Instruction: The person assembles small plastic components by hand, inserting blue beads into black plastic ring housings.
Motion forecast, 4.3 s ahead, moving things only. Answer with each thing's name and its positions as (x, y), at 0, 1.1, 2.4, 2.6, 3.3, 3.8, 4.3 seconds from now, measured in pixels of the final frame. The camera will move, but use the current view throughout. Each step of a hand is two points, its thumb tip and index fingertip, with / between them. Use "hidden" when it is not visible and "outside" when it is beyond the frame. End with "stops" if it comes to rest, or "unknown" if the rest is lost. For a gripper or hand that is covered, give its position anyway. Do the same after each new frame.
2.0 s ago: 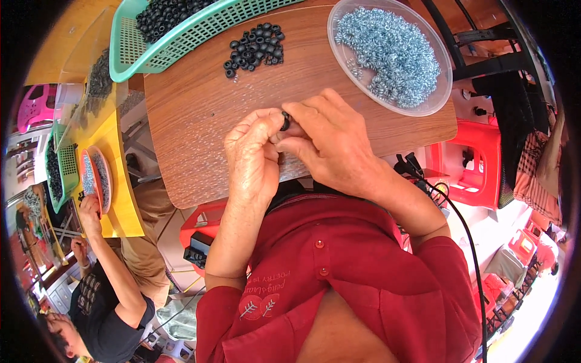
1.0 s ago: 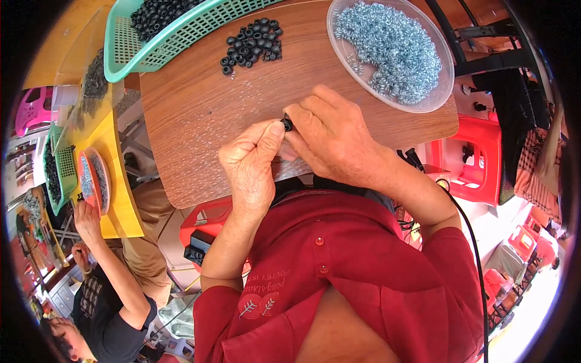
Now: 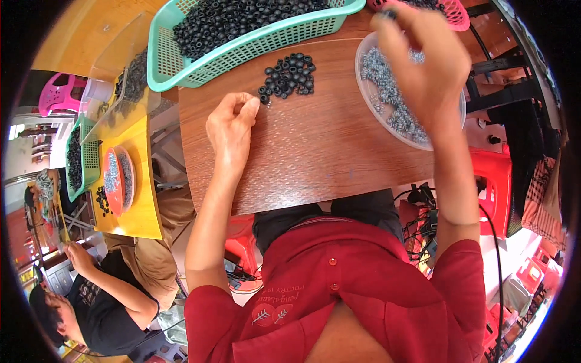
black plastic ring housing: (264, 99) (259, 102) (269, 135) (275, 140) (293, 151) (313, 156) (306, 149)
left hand: (256, 101)/(252, 105) (262, 108)/(253, 106) (263, 136)/(271, 125) (272, 141)/(275, 130) (292, 158)/(295, 146) (307, 159)/(313, 150) (299, 153)/(308, 143)
right hand: (386, 25)/(385, 15) (297, 89)/(288, 84) (285, 140)/(290, 147) (292, 140)/(293, 150) (301, 152)/(305, 160) (407, 97)/(401, 90) (380, 95)/(378, 92)

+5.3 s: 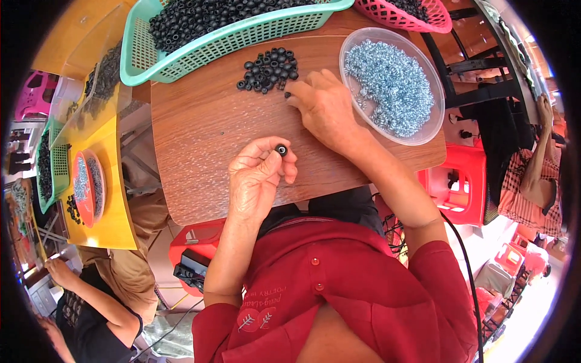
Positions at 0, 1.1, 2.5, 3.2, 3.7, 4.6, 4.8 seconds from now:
black plastic ring housing: (281, 150) (273, 144) (279, 151) (281, 152) (285, 150) (289, 156) (293, 153)
small black plastic plug: (288, 94) (291, 142) (287, 147) (287, 147) (290, 144) hidden hidden
left hand: (273, 155)/(283, 144) (269, 149)/(272, 137) (280, 158)/(275, 143) (280, 157)/(279, 143) (283, 155)/(283, 142) stops
right hand: (302, 103)/(297, 98) (295, 151)/(295, 141) (291, 152)/(291, 148) (297, 155)/(295, 145) (299, 150)/(296, 142) (301, 172)/(297, 149) (296, 165)/(296, 145)

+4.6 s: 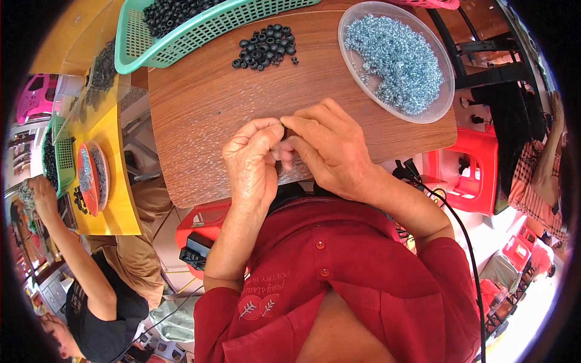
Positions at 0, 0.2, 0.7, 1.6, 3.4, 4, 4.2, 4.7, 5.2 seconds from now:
black plastic ring housing: (284, 132) (289, 129) (294, 131) (352, 3) hidden hidden hidden hidden hidden
black plastic ring housing: (236, 64) (236, 64) (236, 64) (236, 64) (267, 121) (269, 124) (267, 115) (284, 113) (287, 118)
left hand: (275, 129)/(278, 124) (276, 126)/(279, 122) (281, 131)/(290, 129) (231, 79)/(228, 68) (267, 130)/(261, 117) (266, 128)/(269, 126) (268, 122)/(274, 121) (276, 110)/(284, 110) (281, 120)/(286, 115)
right hand: (298, 149)/(292, 124) (293, 142)/(291, 120) (300, 138)/(299, 119) (351, 18)/outside (278, 124)/(278, 126) (295, 116)/(295, 116) (292, 132)/(296, 131) (301, 141)/(303, 136) (359, 60)/(353, 59)

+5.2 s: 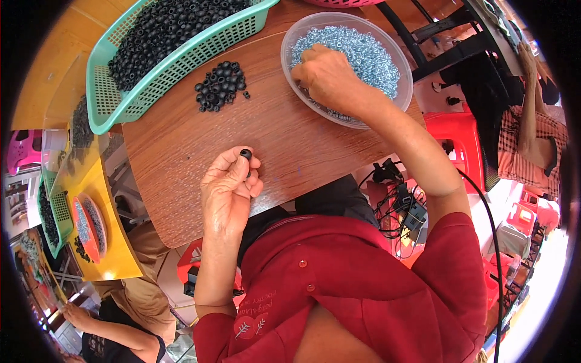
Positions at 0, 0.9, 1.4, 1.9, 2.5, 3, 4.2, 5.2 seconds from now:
black plastic ring housing: (245, 154) (252, 157) (244, 162) (225, 148) (228, 156) (226, 159) (228, 158) (235, 163)
left hand: (239, 158)/(244, 152) (257, 165)/(247, 152) (252, 169)/(240, 158) (220, 158)/(219, 148) (223, 161)/(224, 151) (223, 169)/(218, 158) (230, 165)/(223, 155) (238, 170)/(229, 157)
right hand: (308, 79)/(302, 79) (266, 156)/(267, 151) (252, 156)/(266, 157) (241, 171)/(232, 156) (245, 169)/(239, 157) (244, 172)/(239, 164) (248, 170)/(241, 162) (246, 166)/(243, 162)

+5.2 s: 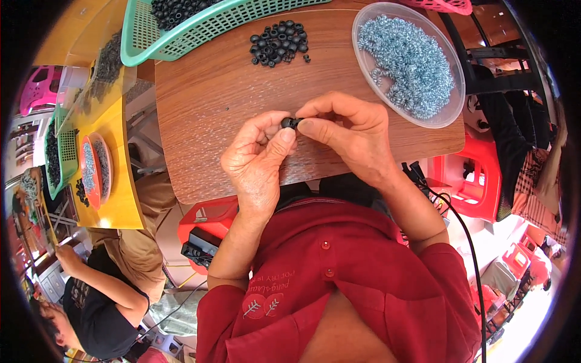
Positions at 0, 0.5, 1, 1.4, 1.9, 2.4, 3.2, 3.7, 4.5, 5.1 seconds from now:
black plastic ring housing: (288, 123) (292, 125) (295, 130) (293, 130) (293, 128) (297, 131) (304, 128) (309, 135) (309, 139) outside
left hand: (290, 132)/(282, 115) (297, 137)/(288, 118) (298, 140)/(291, 126) (297, 140)/(291, 125) (295, 136)/(290, 121) (294, 140)/(289, 124) (300, 134)/(303, 124) (299, 133)/(302, 129) (296, 135)/(303, 135) (225, 75)/(226, 62)
right hand: (304, 128)/(301, 124) (306, 124)/(303, 118) (304, 132)/(306, 126) (302, 131)/(306, 125) (306, 132)/(308, 124) (311, 132)/(313, 126) (316, 134)/(319, 128) (310, 148)/(315, 132) (314, 143)/(313, 134) outside

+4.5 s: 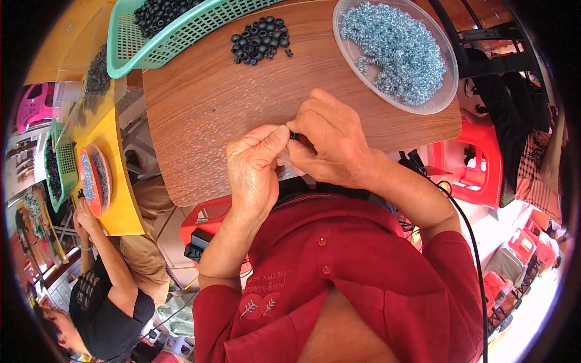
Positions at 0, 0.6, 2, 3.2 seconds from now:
black plastic ring housing: (294, 135) outside hidden hidden
black plastic ring housing: hidden hidden (224, 63) (267, 125)
left hand: (280, 132)/(288, 132) (206, 78)/(208, 65) (222, 73)/(224, 56) (268, 127)/(261, 112)
right hand: (300, 139)/(296, 129) outside (318, 82)/(310, 73) (277, 120)/(274, 120)

